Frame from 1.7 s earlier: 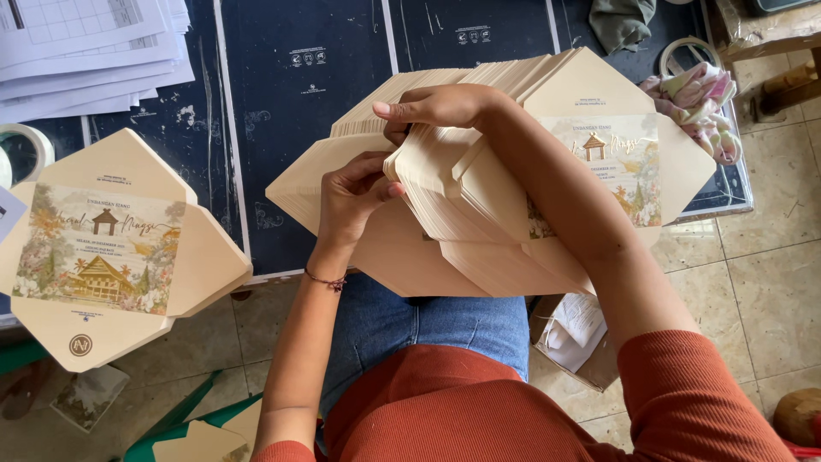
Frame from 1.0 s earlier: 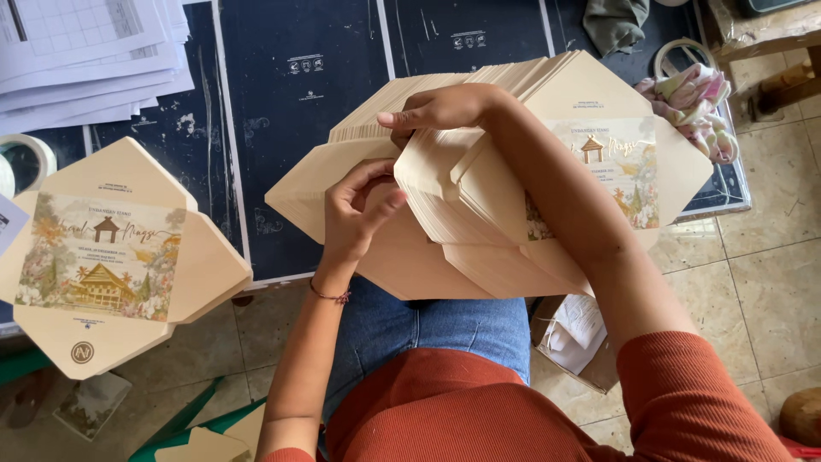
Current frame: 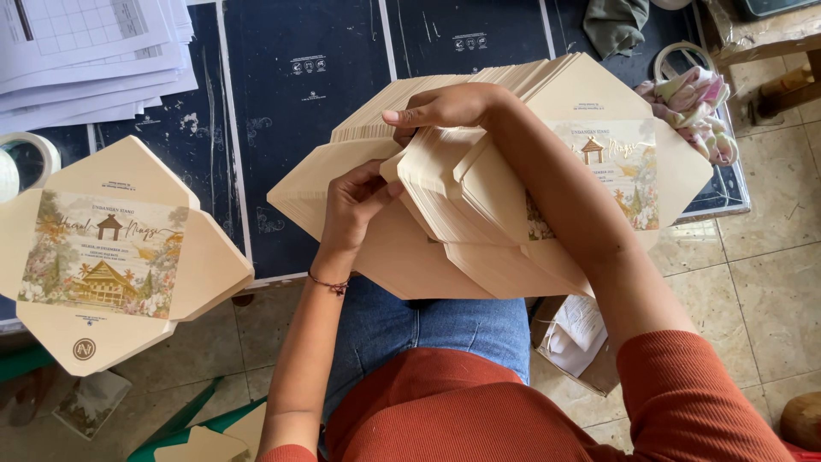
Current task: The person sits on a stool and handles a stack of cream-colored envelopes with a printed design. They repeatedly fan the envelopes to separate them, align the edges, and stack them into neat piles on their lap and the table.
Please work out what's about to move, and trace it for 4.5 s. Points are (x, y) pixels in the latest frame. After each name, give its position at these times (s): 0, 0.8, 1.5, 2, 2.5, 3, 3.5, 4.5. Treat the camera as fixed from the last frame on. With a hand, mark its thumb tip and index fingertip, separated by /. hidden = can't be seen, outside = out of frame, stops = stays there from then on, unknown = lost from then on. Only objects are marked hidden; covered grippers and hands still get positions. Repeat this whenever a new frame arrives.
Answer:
left hand: (404, 193)/(404, 177) (413, 197)/(412, 179) (402, 192)/(403, 177) (418, 196)/(419, 176) (402, 194)/(387, 159) (427, 201)/(422, 174) (425, 199)/(421, 176) (431, 197)/(427, 170)
right hand: (382, 123)/(422, 163) (388, 129)/(421, 161) (385, 139)/(421, 170) (391, 132)/(425, 163) (389, 138)/(398, 168) (394, 134)/(432, 164) (394, 132)/(431, 161) (405, 134)/(441, 165)

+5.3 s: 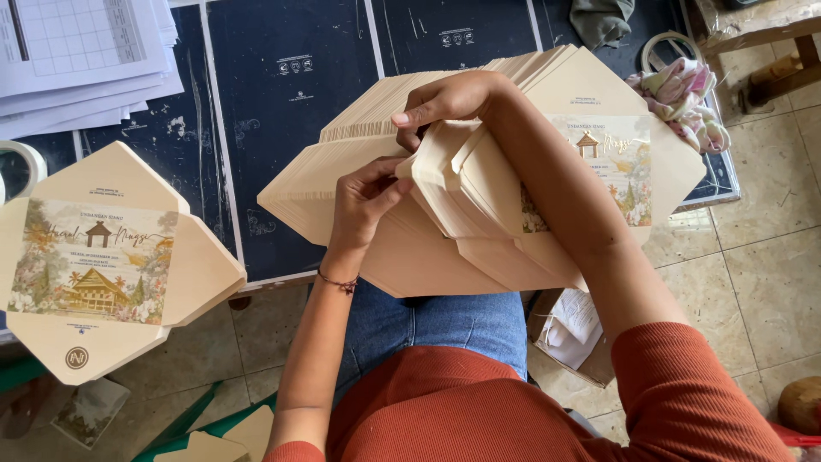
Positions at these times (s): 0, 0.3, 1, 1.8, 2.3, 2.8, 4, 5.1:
stack of cream printed envelopes: (559, 175) (564, 173) (563, 176) (556, 176) (547, 174) (384, 101) (187, 41) (187, 41)
stack of cream printed envelopes: (402, 231) (402, 231) (402, 231) (402, 231) (402, 231) (402, 231) (419, 251) (362, 168)
left hand: (413, 191)/(413, 170) (411, 187)/(411, 171) (425, 193)/(421, 163) (442, 218)/(415, 182) (502, 206)/(467, 184) (313, 110)/(301, 82) (372, 295)/(355, 275) (305, 198)/(256, 151)
right hand: (389, 132)/(424, 162) (390, 127)/(418, 165) (394, 127)/(432, 160) (465, 201)/(413, 158) (464, 192)/(413, 158) (488, 72)/outside (480, 208)/(492, 192) (479, 187)/(510, 118)

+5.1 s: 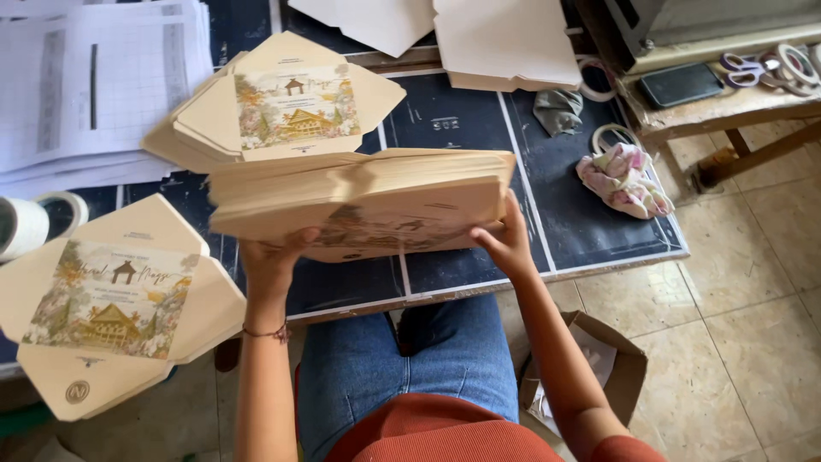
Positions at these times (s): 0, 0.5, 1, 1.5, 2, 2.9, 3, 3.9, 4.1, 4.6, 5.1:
stack of cream printed envelopes: (289, 109) (289, 109) (289, 109) (289, 109) (289, 109) (266, 110) (296, 126) (423, 205) (413, 201) (421, 190) (438, 194)
stack of cream printed envelopes: (369, 212) (397, 215) (405, 197) (207, 209) (74, 304) stops
left hand: (321, 235)/(285, 196) (341, 239)/(293, 201) (346, 220)/(286, 183) (142, 274)/(99, 279) (8, 343)/(15, 377) (207, 89)/(149, 93) (232, 119)/(189, 128) (330, 219)/(315, 198) (309, 219)/(310, 231) (329, 219)/(323, 208) (361, 245)/(347, 217)
right hand: (465, 233)/(489, 179) (470, 229)/(499, 174) (500, 233)/(516, 195) (321, 202)/(320, 179) (301, 131)/(310, 97) (335, 116)/(377, 102) (366, 136)/(409, 123) (390, 174)/(389, 152) (354, 150)/(345, 139) (333, 150)/(311, 156) (334, 166)/(319, 184)

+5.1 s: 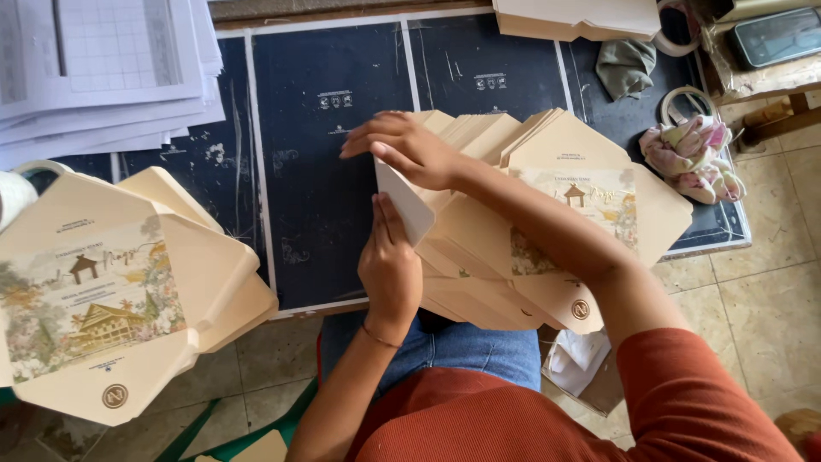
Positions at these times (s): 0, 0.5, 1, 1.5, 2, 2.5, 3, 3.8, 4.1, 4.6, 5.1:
stack of cream printed envelopes: (532, 218) (495, 237) (495, 241) (497, 248) (497, 247) (503, 242) (498, 244) (511, 246) (514, 244) (516, 245) (524, 251)
left hand: (399, 234)/(385, 204) (400, 245)/(373, 189) (387, 241)/(375, 190) (381, 242)/(376, 201) (375, 230)/(369, 206) (394, 244)/(377, 203) (380, 236)/(370, 213) (376, 235)/(364, 206) (390, 236)/(380, 213) (402, 244)/(388, 211) (378, 241)/(367, 211)
right hand: (377, 150)/(354, 165) (380, 135)/(374, 178) (380, 135)/(385, 180) (378, 137)/(383, 179) (378, 151)/(356, 188) (392, 136)/(372, 189) (375, 157)/(359, 190) (384, 143)/(371, 188) (374, 156)/(368, 197) (379, 149)/(374, 194) (375, 155)/(363, 189)

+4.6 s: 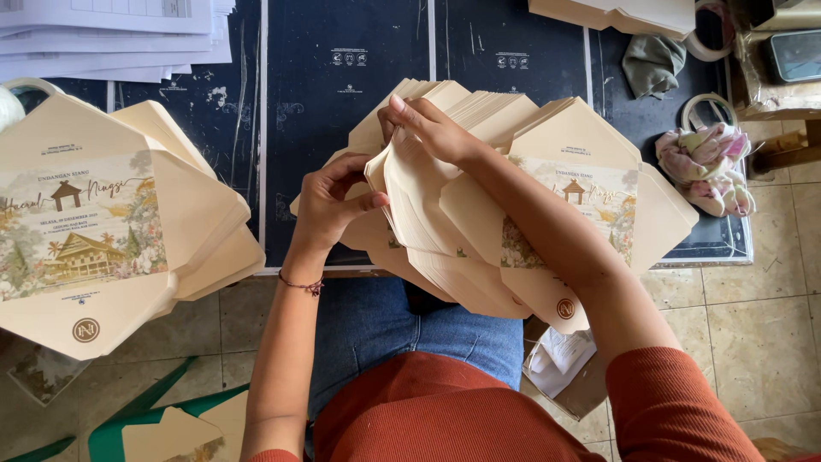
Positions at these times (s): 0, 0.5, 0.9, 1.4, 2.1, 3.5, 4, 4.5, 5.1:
left hand: (398, 209)/(387, 174) (374, 204)/(366, 172) (395, 201)/(383, 169) (404, 208)/(397, 173) (402, 202)/(401, 176) (388, 197)/(378, 161) (427, 206)/(418, 177) (401, 202)/(400, 173) (437, 211)/(428, 176)
right hand: (385, 105)/(375, 156) (381, 111)/(365, 148) (384, 108)/(381, 160) (406, 96)/(404, 154) (383, 114)/(410, 169) (384, 125)/(395, 164) (400, 99)/(418, 161) (391, 119)/(396, 159) (404, 116)/(426, 168)

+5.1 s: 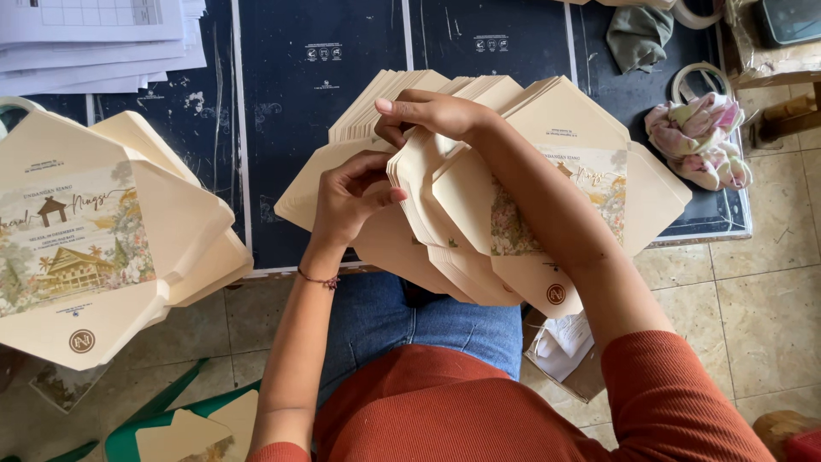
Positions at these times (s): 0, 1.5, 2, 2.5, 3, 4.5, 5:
left hand: (413, 205)/(403, 169) (415, 202)/(406, 166) (406, 193)/(403, 176) (418, 200)/(408, 173) (393, 196)/(381, 159) (419, 200)/(414, 172) (387, 200)/(367, 173)
right hand: (369, 110)/(399, 162) (369, 112)/(413, 161) (367, 120)/(402, 167) (372, 115)/(413, 165) (363, 124)/(381, 165) (367, 121)/(418, 161) (396, 185)/(380, 165)

